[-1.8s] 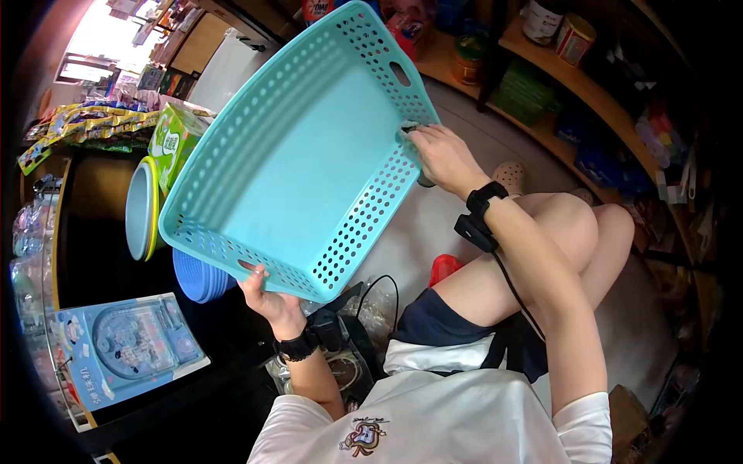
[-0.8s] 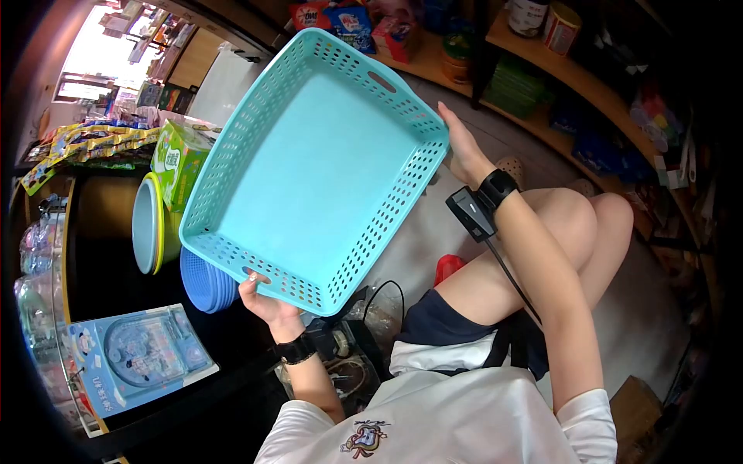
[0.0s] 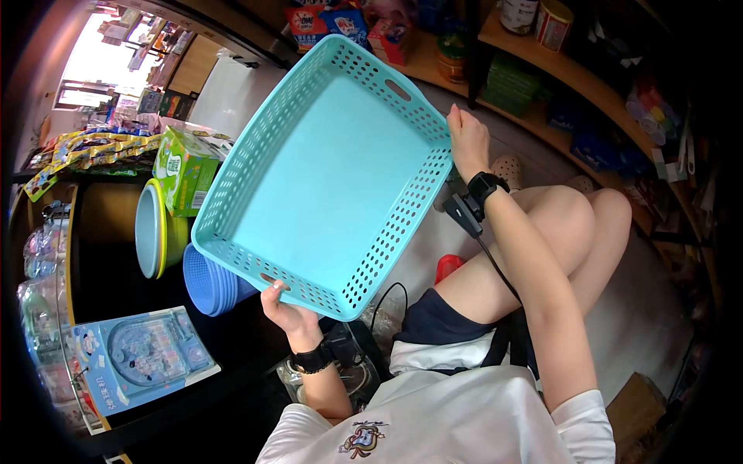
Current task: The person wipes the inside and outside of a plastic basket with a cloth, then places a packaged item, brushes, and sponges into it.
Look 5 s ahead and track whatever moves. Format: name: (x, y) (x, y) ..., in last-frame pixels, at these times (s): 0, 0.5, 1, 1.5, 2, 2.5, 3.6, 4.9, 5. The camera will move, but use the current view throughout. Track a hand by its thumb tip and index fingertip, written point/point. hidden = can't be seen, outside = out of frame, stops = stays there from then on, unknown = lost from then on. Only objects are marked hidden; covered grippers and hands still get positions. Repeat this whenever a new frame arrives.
turquoise perforated plastic basket: (324, 179) (328, 175) (341, 188) (334, 197) (334, 201) (329, 190) (339, 181) (329, 199) (331, 205)
gray-green glove-shaped cloth: (447, 189) (455, 155) (463, 119) (447, 141) (443, 120) (437, 121) (456, 132) (467, 172) (466, 167)
left hand: (275, 285)/(273, 264) (271, 281)/(270, 254) (263, 299)/(256, 271) (262, 305)/(254, 272) (260, 294)/(255, 261) (247, 277)/(255, 252) (272, 271)/(284, 245) (271, 309)/(227, 274) (276, 310)/(228, 275)
right hand: (451, 108)/(454, 125) (458, 111)/(459, 125) (461, 92)/(441, 93) (439, 99)/(418, 108) (449, 115)/(429, 95) (434, 127)/(422, 107) (469, 88)/(438, 82) (471, 89)/(434, 91) (471, 88)/(435, 93)

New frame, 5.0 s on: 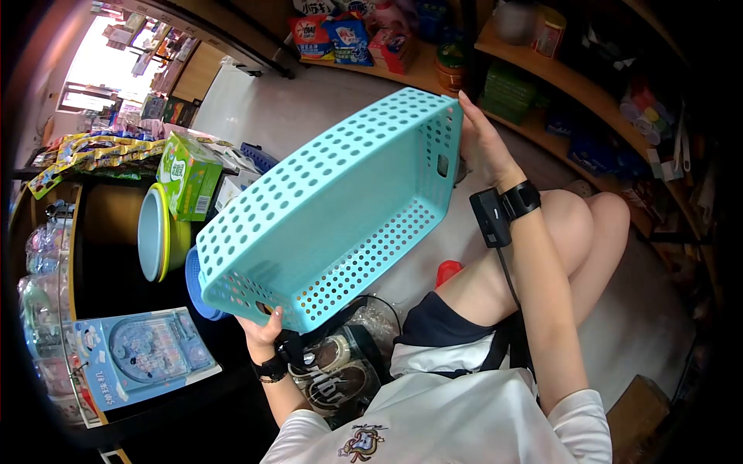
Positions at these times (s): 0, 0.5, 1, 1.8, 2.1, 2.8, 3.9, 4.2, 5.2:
turquoise perforated plastic basket: (332, 209) (335, 221) (349, 235) (355, 235) (370, 249) (371, 223) (446, 217) (418, 209) (385, 156)
gray-green glove-shaped cloth: (461, 169) (440, 117) (406, 173) (403, 181) (412, 192) (430, 180) (402, 173) (386, 170) (429, 176)
left hand: (277, 309)/(231, 275) (282, 318)/(249, 285) (339, 291)/(321, 248) (361, 253)/(349, 204) (374, 249)/(354, 190) (308, 225)/(335, 211) (334, 197)/(354, 178) (298, 196)/(322, 176) (350, 204)/(360, 208)
right hand: (463, 94)/(431, 100) (457, 132)/(428, 103) (392, 191)/(376, 166) (398, 233)/(369, 197) (387, 236)/(356, 215) (404, 206)/(378, 183) (377, 224)/(348, 175) (383, 239)/(346, 201) (375, 207)/(359, 171)

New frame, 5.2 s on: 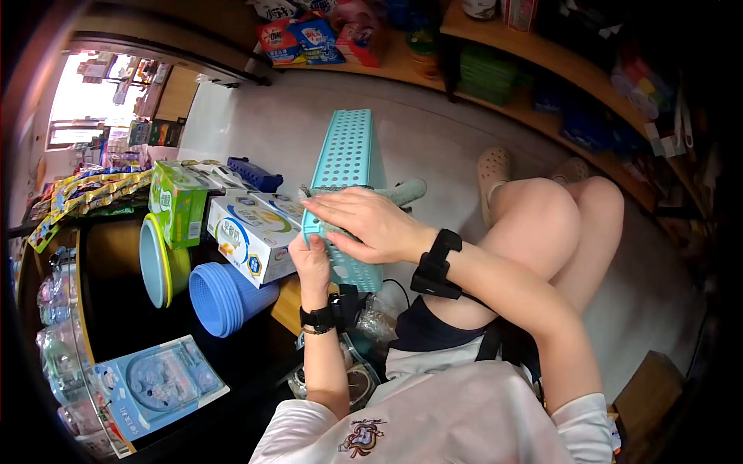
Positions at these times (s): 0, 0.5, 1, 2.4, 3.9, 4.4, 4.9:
turquoise perforated plastic basket: (345, 174) (331, 207) (331, 238) (327, 188) (358, 221) (354, 212) (334, 234)
gray-green glove-shaped cloth: (389, 194) (368, 249) (381, 211) (404, 163) (390, 207) (397, 169) (416, 162)
left hand: (312, 232)/(329, 230) (312, 247)/(316, 264) (303, 320)/(298, 326) (234, 359)/(247, 284) (308, 210)/(328, 203) (300, 256)/(316, 235) (236, 328)/(245, 289)
right hand: (336, 234)/(313, 200) (338, 214)/(319, 180) (364, 167)/(352, 134) (409, 109)/(377, 114) (340, 225)/(337, 186) (363, 167)/(359, 139) (370, 143)/(373, 117)

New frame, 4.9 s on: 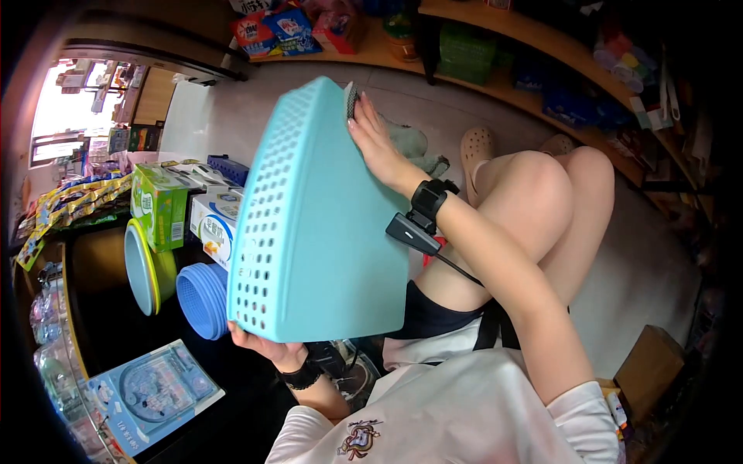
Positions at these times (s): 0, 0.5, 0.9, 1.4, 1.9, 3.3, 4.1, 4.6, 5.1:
turquoise perforated plastic basket: (319, 218) (306, 202) (325, 198) (334, 190) (301, 219) (281, 185) (244, 176) (266, 189) (293, 178)
gray-green glove-shaped cloth: (401, 139) (384, 145) (360, 179) (370, 178) (368, 156) (348, 184) (360, 168) (400, 102) (379, 178)
left hand: (224, 326)/(230, 284) (228, 317)/(230, 276) (262, 248)/(270, 219) (261, 238)/(276, 211) (205, 324)/(215, 293) (216, 258)/(222, 226) (185, 348)/(174, 303) (247, 340)/(202, 378) (203, 296)/(202, 256)
right hand: (352, 121)/(354, 96) (352, 132)/(350, 119) (321, 221)/(312, 179) (323, 226)/(310, 181) (332, 171)/(327, 144) (320, 264)/(301, 204) (335, 197)/(326, 150) (380, 93)/(375, 71) (337, 204)/(330, 159)

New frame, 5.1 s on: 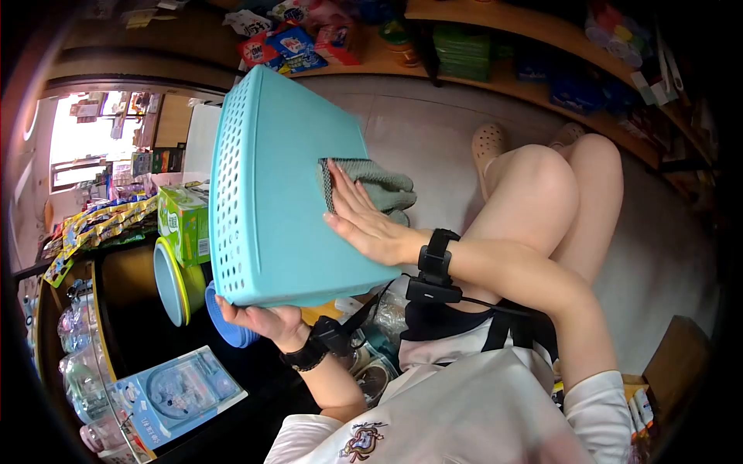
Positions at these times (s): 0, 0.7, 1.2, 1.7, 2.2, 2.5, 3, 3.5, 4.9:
turquoise perforated plastic basket: (296, 194) (328, 201) (347, 240) (299, 224) (263, 227) (268, 221) (261, 203) (268, 193) (297, 236)
gray-green glove-shaped cloth: (371, 188) (371, 197) (345, 198) (345, 207) (339, 205) (351, 185) (361, 186) (373, 160) (366, 165)
left hand: (220, 302)/(218, 267) (283, 229)/(297, 209) (270, 240)/(284, 222) (222, 261)/(240, 238) (196, 286)/(201, 258) (206, 289)/(208, 259) (206, 293)/(208, 261) (209, 310)/(210, 274) (225, 346)/(235, 310)
right hand: (330, 216)/(327, 174) (323, 200)/(308, 189) (318, 263)/(298, 216) (326, 275)/(299, 237) (331, 257)/(302, 217) (328, 239)/(318, 182) (335, 200)/(333, 168) (342, 163)/(345, 137) (358, 118)/(336, 128)

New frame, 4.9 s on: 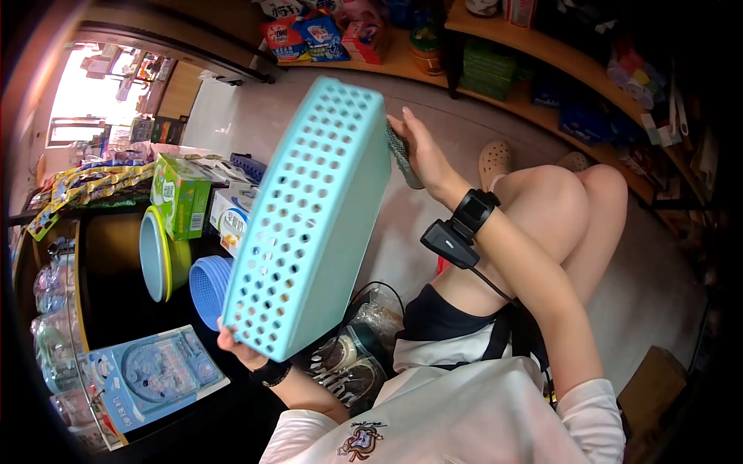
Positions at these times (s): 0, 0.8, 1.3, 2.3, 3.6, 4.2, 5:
turquoise perforated plastic basket: (313, 218) (323, 213) (326, 220) (350, 226) (357, 231) (359, 228) (357, 211)
gray-green glove-shaped cloth: (401, 157) (410, 144) (399, 151) (386, 182) (388, 187) (391, 181) (391, 169)
left hand: (220, 327)/(235, 288) (236, 319)/(254, 278) (256, 313)/(269, 294) (316, 206)/(334, 202) (314, 196)/(339, 190) (316, 202)/(335, 192) (302, 200)/(326, 186)
right hand: (406, 109)/(374, 116) (418, 105)/(386, 110) (402, 120)/(389, 118) (360, 180)/(352, 179) (353, 235)/(346, 196) (367, 201)/(362, 185) (366, 193)/(357, 160)

